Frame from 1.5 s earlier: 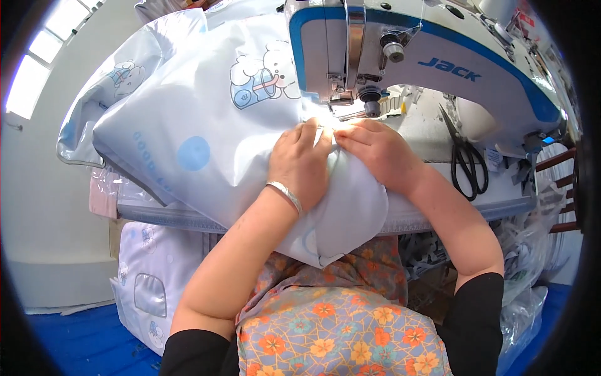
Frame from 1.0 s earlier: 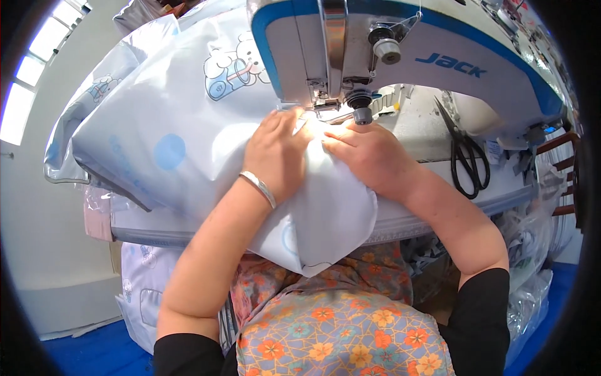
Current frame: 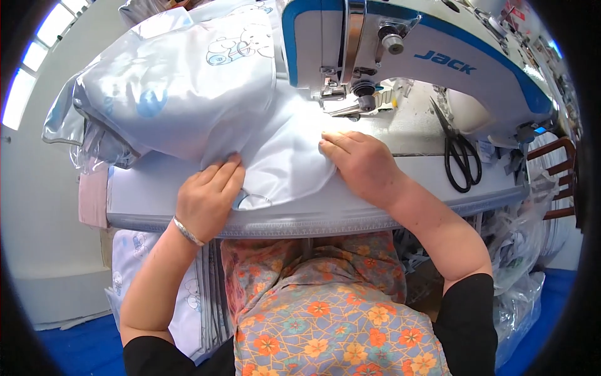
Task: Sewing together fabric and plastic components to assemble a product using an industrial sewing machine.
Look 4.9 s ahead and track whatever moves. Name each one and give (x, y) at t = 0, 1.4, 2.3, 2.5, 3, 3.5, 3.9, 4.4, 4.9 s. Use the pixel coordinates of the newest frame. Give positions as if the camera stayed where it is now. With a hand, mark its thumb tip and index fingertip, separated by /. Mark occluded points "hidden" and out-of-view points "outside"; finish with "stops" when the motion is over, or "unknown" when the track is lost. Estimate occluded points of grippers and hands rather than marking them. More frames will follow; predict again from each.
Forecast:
pale blue printed fabric bag body: (193, 108) (162, 94) (188, 162) (211, 159) (212, 152) (212, 140) (183, 159) (201, 158) (202, 161)
grey-trimmed flap panel with puppy print: hidden hidden hidden hidden hidden hidden hidden (416, 261) (411, 285)
left hand: (230, 187)/(237, 168) (254, 102)/(259, 94) (215, 250)/(213, 245) (232, 94)/(226, 81) (204, 89)/(201, 89) (219, 64)/(219, 63) (293, 186)/(305, 158) (262, 177)/(276, 150) (275, 177)/(288, 152)
right hand: (338, 157)/(322, 143) (310, 195)/(299, 170) (313, 265)/(302, 264) (313, 277)/(304, 275) (323, 263)/(310, 256) (322, 242)/(316, 231) (316, 278)/(298, 267) (391, 268)/(394, 268) (402, 294)/(398, 299)

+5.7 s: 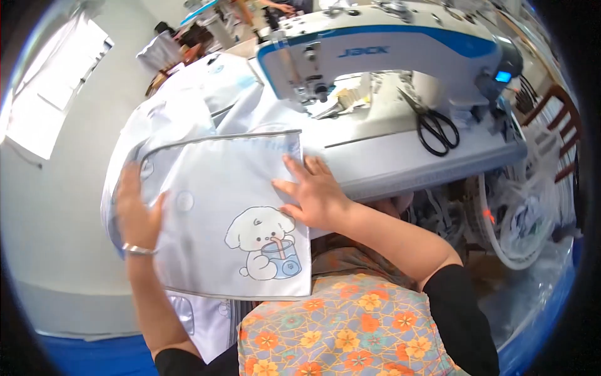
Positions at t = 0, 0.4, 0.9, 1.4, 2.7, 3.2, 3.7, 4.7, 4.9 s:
pale blue printed fabric bag body: (193, 108) (176, 125) (178, 118) (196, 111) (177, 122) (195, 118) (203, 118) stops
grey-trimmed flap panel with puppy print: (224, 214) (222, 221) (217, 211) (226, 204) (233, 210) (238, 207) (236, 204) stops
left hand: (162, 194)/(139, 167) (252, 144)/(249, 141) (284, 142)/(284, 138) (304, 136)/(307, 129) (320, 144)/(322, 135) (318, 147)/(316, 132) (315, 148)/(315, 131) stops
right hand: (285, 209)/(278, 183) (319, 179)/(309, 163) (312, 282)/(292, 277) (323, 264)/(308, 260) (331, 146)/(323, 137) (335, 137)/(324, 129) (327, 132)/(323, 129) stops

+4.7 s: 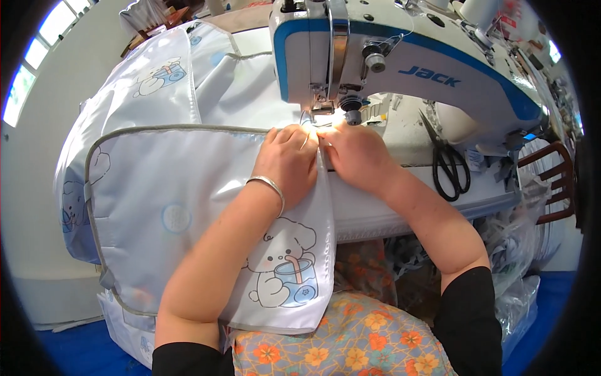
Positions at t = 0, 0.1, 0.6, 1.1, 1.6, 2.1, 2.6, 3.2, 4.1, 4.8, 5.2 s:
pale blue printed fabric bag body: (174, 99) (172, 98) (115, 105) (131, 218) (135, 185) (121, 85) (158, 61) (165, 58) (149, 79) (173, 42) (163, 55)
grey-trimmed flap panel with puppy print: (207, 221) (206, 219) (190, 227) (231, 174) (265, 115) (182, 214) (192, 197) (192, 197) (218, 261) (202, 170) (182, 175)
left hand: (312, 158)/(312, 144) (310, 155)/(312, 140) (306, 198)/(306, 186) (246, 294)/(248, 277) (146, 245)/(151, 222) (153, 239)/(152, 225) (145, 206)/(148, 195) (142, 216)/(144, 208) (210, 319)/(212, 298) (223, 231)/(220, 179) (288, 152)/(293, 147)
right hand: (326, 146)/(319, 136) (327, 148)/(319, 138) (345, 216)/(326, 192) (363, 191)/(347, 176) (376, 161)/(368, 141) (322, 262)/(321, 244) (254, 280)/(246, 261) (254, 303)/(233, 261) (359, 248)/(328, 252) (262, 263)/(271, 262) (294, 285)/(278, 273)

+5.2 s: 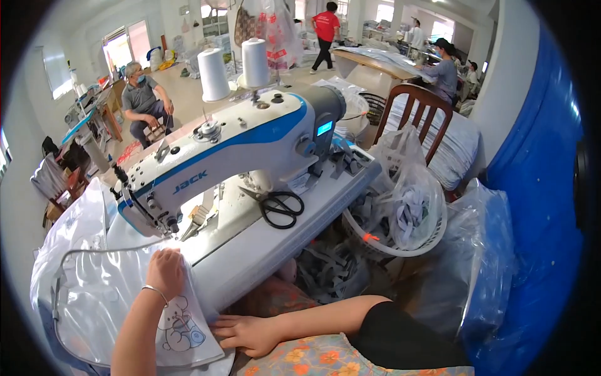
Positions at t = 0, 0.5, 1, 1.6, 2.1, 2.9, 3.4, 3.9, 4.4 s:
pale blue printed fabric bag body: (80, 230) (79, 235) (88, 243) stops
grey-trimmed flap panel with puppy print: (122, 303) (128, 315) (139, 314) (146, 309) (146, 309) (146, 309) (146, 309) (141, 318) (142, 318)
short grey webbing strap: hidden hidden hidden hidden hidden (349, 191) (176, 263) (147, 273) (151, 275)
left hand: (178, 266)/(179, 262) (183, 264)/(181, 250) (175, 270)/(176, 255) (170, 267)/(169, 250) (171, 266)/(170, 250) (198, 266)/(196, 246) (156, 262)/(154, 263) (186, 260)/(184, 252) (188, 259)/(187, 252)
right hand: (237, 349)/(219, 345) (234, 352)/(227, 351) (262, 329)/(250, 325) (368, 214)/(374, 214) (388, 206)/(387, 205) (357, 206)/(352, 197) (209, 265)/(207, 265) (187, 240)/(190, 237) (193, 243)/(191, 241)

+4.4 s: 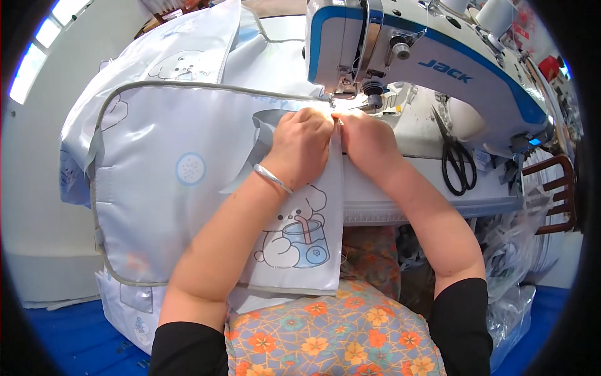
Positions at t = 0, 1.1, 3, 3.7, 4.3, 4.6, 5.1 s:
pale blue printed fabric bag body: (183, 61) (181, 53) (197, 35) (185, 35) (142, 220) (155, 221) (151, 225)
grey-trimmed flap panel with puppy print: (211, 183) (216, 181) (227, 128) (215, 130) (215, 130) (206, 142) (206, 141)
short grey webbing strap: (261, 132) (271, 125) (324, 128) (324, 128) (324, 128) (324, 128) (302, 136)
left hand: (324, 141)/(328, 133) (316, 133)/(324, 123) (240, 252)/(244, 221) (155, 165)/(155, 149) (317, 277)/(324, 242) (290, 162)/(288, 129) (302, 179)/(306, 171)
right hand: (341, 127)/(338, 121) (339, 241)/(331, 230) (298, 220)/(292, 208) (262, 228)/(255, 216) (299, 263)/(283, 258) (308, 258)/(292, 251) (311, 257)/(298, 251)

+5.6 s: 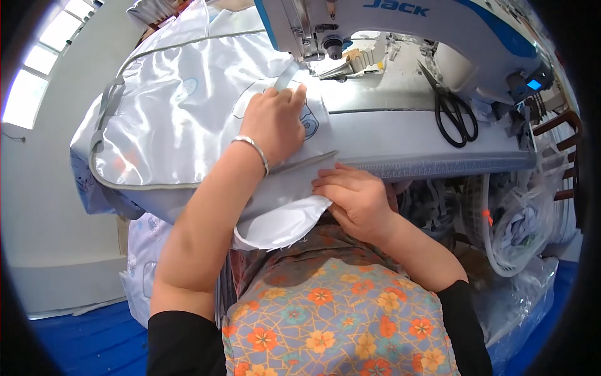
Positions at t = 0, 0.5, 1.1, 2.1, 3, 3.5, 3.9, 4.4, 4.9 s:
pale blue printed fabric bag body: (164, 202) (173, 202) (156, 176) (155, 179) (153, 174) (153, 174) (174, 181) (182, 178) (164, 167)
grey-trimmed flap panel with puppy print: (207, 113) (207, 107) (204, 83) (187, 100) (187, 100) (185, 98) (181, 98) (201, 87) (208, 72)
short grey webbing strap: (285, 80) (285, 74) (283, 71) (263, 53) (228, 62) (254, 63) (247, 55) (291, 78) (287, 73)
left hand: (293, 119)/(298, 91) (298, 121)/(311, 98) (299, 116)/(308, 98) (302, 88)/(312, 64) (246, 81)/(251, 72) (287, 86)/(282, 68) (292, 99)/(297, 71) (320, 125)/(324, 114) (294, 122)/(310, 108)
right hand: (329, 201)/(319, 190) (331, 200)/(318, 187) (339, 164)/(321, 154) (316, 106)/(310, 95) (301, 106)/(301, 83) (309, 92)/(302, 79) (318, 104)/(312, 97) (348, 142)/(331, 121) (317, 180)/(307, 169)

